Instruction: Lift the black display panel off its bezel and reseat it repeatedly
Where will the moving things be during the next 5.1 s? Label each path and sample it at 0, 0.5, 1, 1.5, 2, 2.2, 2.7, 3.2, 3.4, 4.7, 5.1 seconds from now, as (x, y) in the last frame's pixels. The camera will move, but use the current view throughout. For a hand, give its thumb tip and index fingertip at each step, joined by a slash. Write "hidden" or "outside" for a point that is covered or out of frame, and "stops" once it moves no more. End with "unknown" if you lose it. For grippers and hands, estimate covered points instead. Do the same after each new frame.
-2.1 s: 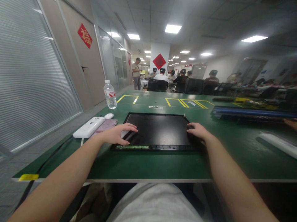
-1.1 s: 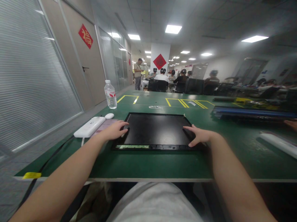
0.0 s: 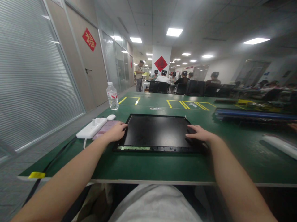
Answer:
right hand: (187, 136)/(188, 127) (193, 134)/(190, 130) (195, 134)/(190, 130) stops

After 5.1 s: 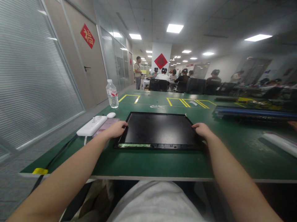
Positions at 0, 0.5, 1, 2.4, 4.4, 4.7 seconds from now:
left hand: (122, 129)/(128, 127) (122, 128)/(128, 127) (123, 129)/(130, 127) (132, 125)/(131, 119) (129, 121)/(129, 117) (134, 131)/(133, 123)

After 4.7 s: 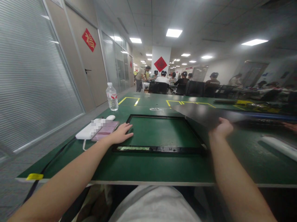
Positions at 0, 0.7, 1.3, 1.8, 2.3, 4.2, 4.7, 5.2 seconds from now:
black display panel: hidden (212, 122) (210, 122) (208, 122) (207, 122) (158, 121) (154, 122) (153, 124)
left hand: (133, 133)/(132, 126) (133, 134)/(132, 128) (133, 134)/(132, 128) (134, 134)/(133, 128) (133, 134)/(132, 128) (123, 120)/(123, 117) stops

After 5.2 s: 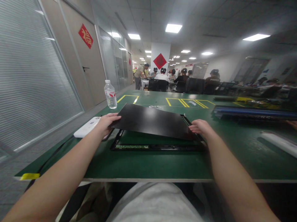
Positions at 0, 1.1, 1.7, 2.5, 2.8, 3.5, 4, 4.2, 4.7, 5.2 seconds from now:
black display panel: (153, 121) (157, 125) stops
left hand: (122, 118)/(121, 114) (128, 123)/(127, 120) (131, 125)/(129, 123) stops

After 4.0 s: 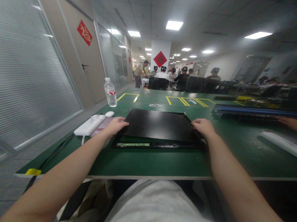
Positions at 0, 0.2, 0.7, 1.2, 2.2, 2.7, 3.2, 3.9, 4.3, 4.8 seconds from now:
left hand: (131, 124)/(129, 122) (131, 124)/(129, 122) (131, 123)/(129, 122) (131, 123)/(129, 121) (130, 121)/(129, 117) (131, 123)/(130, 122) (131, 125)/(129, 125) (131, 127)/(128, 128) stops

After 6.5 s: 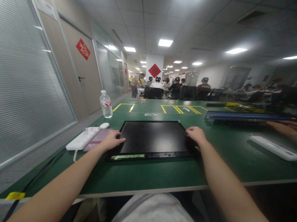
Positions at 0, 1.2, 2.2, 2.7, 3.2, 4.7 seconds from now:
left hand: (126, 139)/(123, 139) (126, 139)/(123, 136) (123, 138)/(127, 135) (116, 141)/(125, 135) stops

